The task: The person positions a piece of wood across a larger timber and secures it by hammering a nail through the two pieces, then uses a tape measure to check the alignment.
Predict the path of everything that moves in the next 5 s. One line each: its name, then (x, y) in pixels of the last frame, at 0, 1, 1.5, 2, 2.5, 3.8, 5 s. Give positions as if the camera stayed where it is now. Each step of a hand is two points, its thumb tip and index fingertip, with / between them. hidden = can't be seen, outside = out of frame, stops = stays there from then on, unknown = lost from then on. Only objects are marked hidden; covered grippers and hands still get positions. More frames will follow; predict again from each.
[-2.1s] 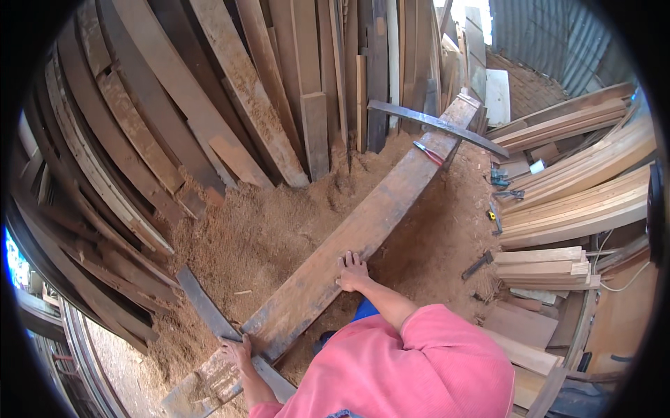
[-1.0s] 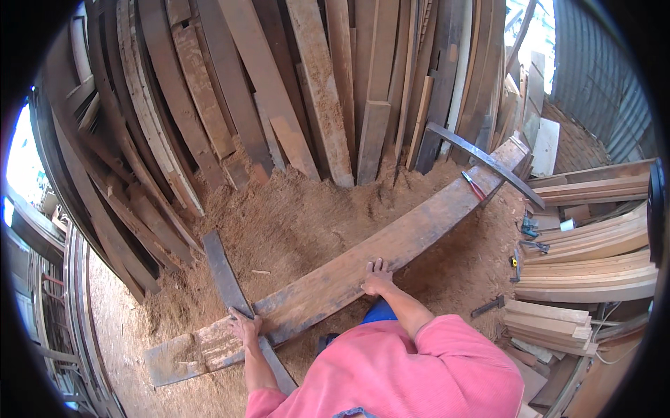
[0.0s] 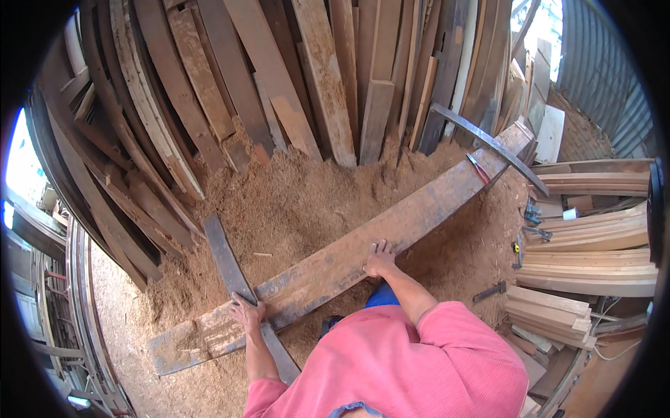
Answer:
dark wooden slat with nail holes: (248, 304) (254, 305) (251, 306) (252, 308) (262, 325) stops
left hand: (258, 306)/(230, 294) (264, 303)/(235, 298) (264, 300)/(236, 297) (265, 300)/(236, 298) (282, 331)/(249, 338) (278, 319)/(249, 327) (279, 316)/(249, 322)
right hand: (365, 268)/(376, 243) (371, 264)/(382, 239) (372, 263)/(380, 238) (373, 263)/(382, 241) (369, 264)/(379, 239) (369, 259)/(372, 247) (376, 248)/(377, 237)

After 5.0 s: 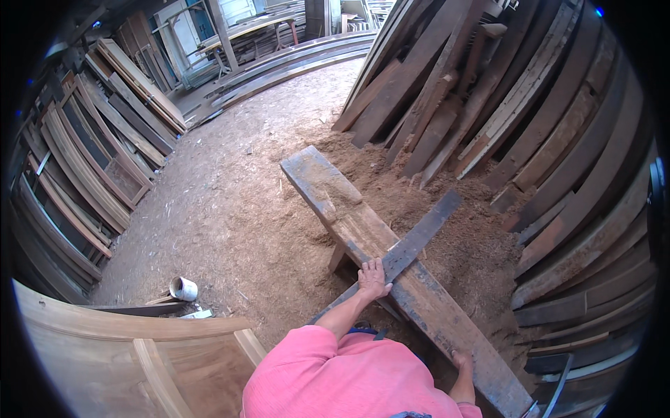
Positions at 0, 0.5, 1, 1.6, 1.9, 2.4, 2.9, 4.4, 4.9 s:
left hand: (390, 287)/(376, 259) (388, 287)/(374, 260) (383, 286)/(371, 258) (382, 287)/(372, 262) (375, 276)/(365, 257) (362, 274)/(361, 271) (362, 272)/(362, 269) (382, 290)/(365, 267) (382, 290)/(365, 267)
right hand: (455, 353)/(463, 351) (423, 373)/(430, 373) (450, 343)/(455, 346) (437, 351)/(456, 351) (437, 348)/(455, 348) (439, 348)/(450, 351) (439, 344)/(449, 351) (437, 347)/(448, 351) (437, 350)/(458, 349)

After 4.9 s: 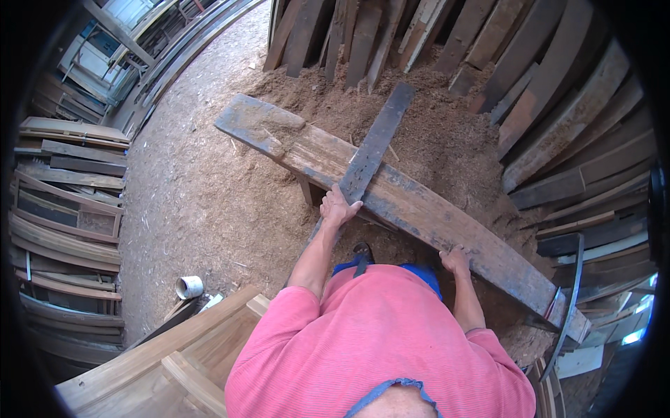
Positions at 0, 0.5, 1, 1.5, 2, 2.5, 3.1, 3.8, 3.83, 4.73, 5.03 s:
dark wooden slat with nail holes: (349, 192) (348, 191) (348, 191) (353, 182) (352, 183) (354, 182) (333, 171) (331, 162) (329, 161) (330, 166) (330, 167)
left hand: (360, 205)/(335, 188) (360, 205)/(333, 188) (359, 206)/(333, 188) (371, 197)/(344, 171) (364, 195)/(338, 175) (364, 197)/(340, 179) (339, 190)/(319, 168) (334, 180)/(313, 161) stops
right hand: (441, 253)/(462, 246) (440, 250)/(458, 247) (439, 250)/(452, 250) (441, 252)/(455, 252) (439, 251)/(451, 253) (393, 190)/(402, 170) (366, 182)/(371, 164) (354, 170)/(356, 155) (353, 169)/(355, 155) (349, 172)/(359, 151) (348, 175)/(356, 153)

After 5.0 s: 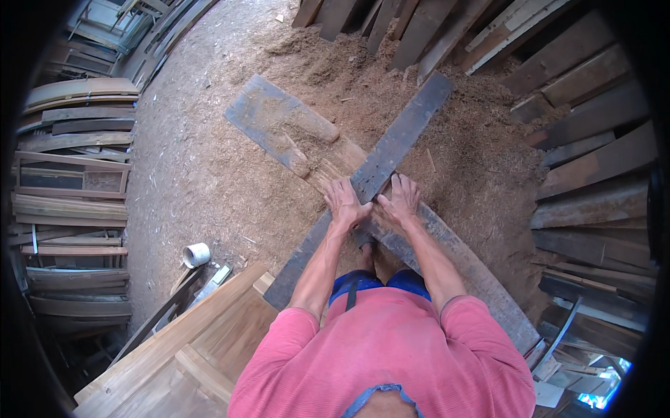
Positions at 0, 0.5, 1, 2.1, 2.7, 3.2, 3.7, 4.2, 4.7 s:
dark wooden slat with nail holes: (361, 188) (360, 189) (357, 190) (358, 189) (365, 181) (365, 181) (355, 194) (348, 195) (348, 195)
left hand: (368, 205)/(347, 180) (365, 207)/(344, 180) (361, 201)/(334, 172) (373, 201)/(346, 168) (375, 193)/(355, 169) (374, 192)/(354, 164) (330, 195)/(305, 178) (376, 314)/(369, 307) (381, 324)/(376, 319)
right hand: (380, 199)/(395, 174) (379, 197)/(393, 176) (382, 195)/(395, 172) (379, 196)/(392, 177) (380, 194)/(396, 175) (412, 213)/(425, 199) (424, 250)/(433, 238) (441, 301)/(445, 295) (448, 334)/(451, 333)

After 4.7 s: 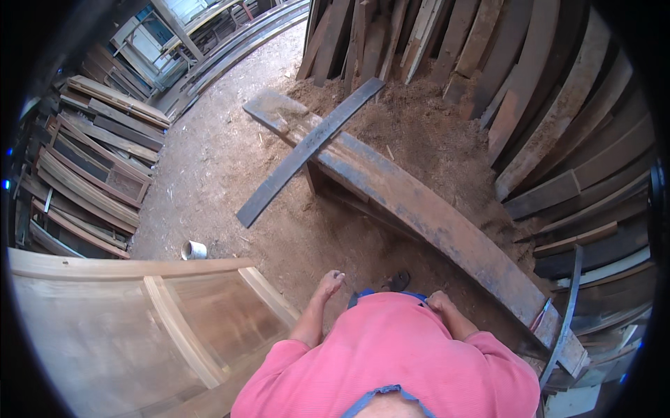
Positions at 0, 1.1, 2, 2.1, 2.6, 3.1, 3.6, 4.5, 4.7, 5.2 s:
dark wooden slat: (569, 313) (569, 313) (569, 313) (569, 313) (569, 313) (569, 313) (569, 313) (555, 343) stops
left hand: (346, 276)/(343, 278) (359, 293)/(355, 300) (450, 329)/(441, 330) (451, 329)/(440, 330) (499, 293)/(496, 292) (531, 321)/(541, 310) (521, 333)/(526, 311) (534, 327)/(530, 322) (555, 339)/(554, 330) (564, 347)/(565, 334)
right hand: (426, 299)/(431, 302) (438, 340)/(438, 343) (503, 353)/(502, 357) (508, 350)/(508, 354) (498, 358)/(492, 359) (480, 378)/(473, 379) (465, 409)/(458, 409) (525, 395)/(523, 396) (532, 390)/(529, 390) (513, 417)/(512, 416)

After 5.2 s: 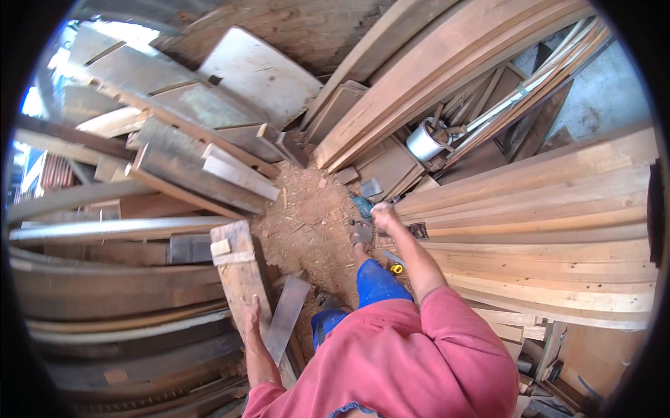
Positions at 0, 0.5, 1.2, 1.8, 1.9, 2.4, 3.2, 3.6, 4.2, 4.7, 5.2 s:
wooden-handled claw hammer: hidden hidden hidden (443, 130) (447, 128) (454, 140) (347, 196) (287, 356) (335, 415) outside outside
left hand: (253, 295)/(244, 297) (249, 292)/(244, 303) (240, 311)/(238, 300) (245, 293)/(252, 283) (245, 286)/(254, 277) (247, 286)/(254, 280) (249, 276)/(241, 280) (302, 366)/(282, 370) outside outside outside
right hand: (371, 211)/(371, 212) (443, 124)/(452, 119) (440, 119)/(445, 114) (446, 125)/(453, 123) (455, 123)/(459, 123) (466, 141)/(468, 144) (361, 201)/(359, 205) (332, 360)/(332, 355) (344, 407)/(341, 400) outside outside

